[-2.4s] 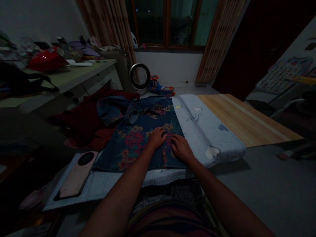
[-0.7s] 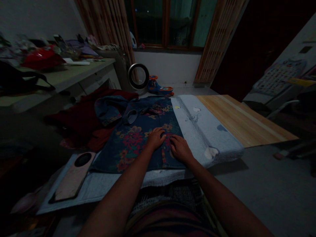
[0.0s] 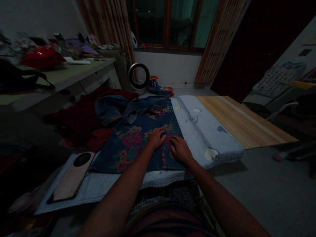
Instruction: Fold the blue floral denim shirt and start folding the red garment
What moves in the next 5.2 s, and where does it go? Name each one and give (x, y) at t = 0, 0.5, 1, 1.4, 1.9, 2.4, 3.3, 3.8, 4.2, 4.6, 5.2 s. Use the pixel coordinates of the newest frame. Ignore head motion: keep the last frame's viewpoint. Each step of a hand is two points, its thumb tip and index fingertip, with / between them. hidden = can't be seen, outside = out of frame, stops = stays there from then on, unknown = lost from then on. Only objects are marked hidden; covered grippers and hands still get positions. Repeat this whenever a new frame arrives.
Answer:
right hand: (171, 145)/(169, 140) (173, 144)/(171, 138) (172, 134)/(174, 127) (177, 154)/(177, 142) (180, 149)/(176, 143) (169, 128)/(170, 122) (156, 121)/(157, 116) (160, 127)/(158, 122) (162, 118)/(160, 115) (166, 115)/(168, 112) (170, 125)/(172, 119)

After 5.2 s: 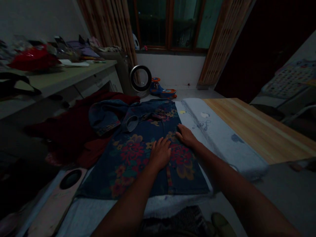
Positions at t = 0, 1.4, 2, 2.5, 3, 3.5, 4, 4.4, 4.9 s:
left hand: (169, 148)/(171, 142) (175, 171)/(176, 157) (175, 171)/(177, 158) (176, 173)/(177, 158) (169, 125)/(170, 119) stops
right hand: (176, 133)/(177, 126) (185, 172)/(182, 158) (166, 137)/(164, 131) (163, 129)/(163, 123) (172, 124)/(169, 122) (172, 122)/(171, 121) (171, 112)/(172, 112) (170, 110)/(170, 109) (169, 107)/(171, 106)

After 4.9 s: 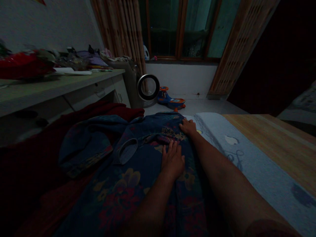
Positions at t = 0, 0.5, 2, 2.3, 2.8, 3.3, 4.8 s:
blue floral denim shirt: (148, 172) (149, 171) (149, 177) (149, 178) (147, 189) (148, 187) (148, 200)
left hand: (183, 156)/(181, 146) (183, 155)/(181, 146) (172, 149)/(175, 147) (171, 149)/(175, 146) (151, 158)/(154, 150) (126, 161)/(126, 145) (172, 187)/(168, 173)
right hand: (180, 124)/(182, 122) (181, 124)/(182, 124) (180, 162)/(178, 151) (175, 194)/(174, 172) (177, 207)/(175, 182) (191, 191)/(184, 184) (198, 209)/(187, 177)

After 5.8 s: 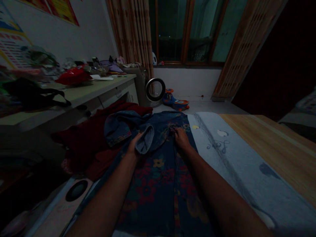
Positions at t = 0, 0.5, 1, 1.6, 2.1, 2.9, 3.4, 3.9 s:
right hand: (175, 134)/(173, 130) (170, 135)/(168, 132) (181, 126)/(176, 130) (188, 136)/(187, 133) (190, 137)/(189, 133) (192, 134)/(192, 132) stops

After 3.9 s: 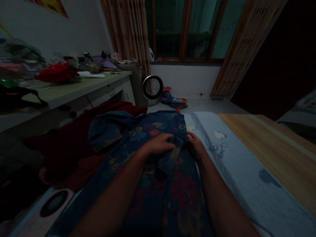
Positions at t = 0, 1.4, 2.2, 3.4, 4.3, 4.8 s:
left hand: (173, 148)/(177, 146) (162, 132)/(163, 131) (164, 139)/(168, 134) (155, 126)/(154, 125) (155, 130)/(154, 120) (133, 135)/(132, 122)
right hand: (186, 139)/(186, 133) (171, 150)/(170, 144) (172, 145)/(172, 140) (165, 135)/(168, 128) (162, 136)/(166, 129) (165, 132)/(164, 130)

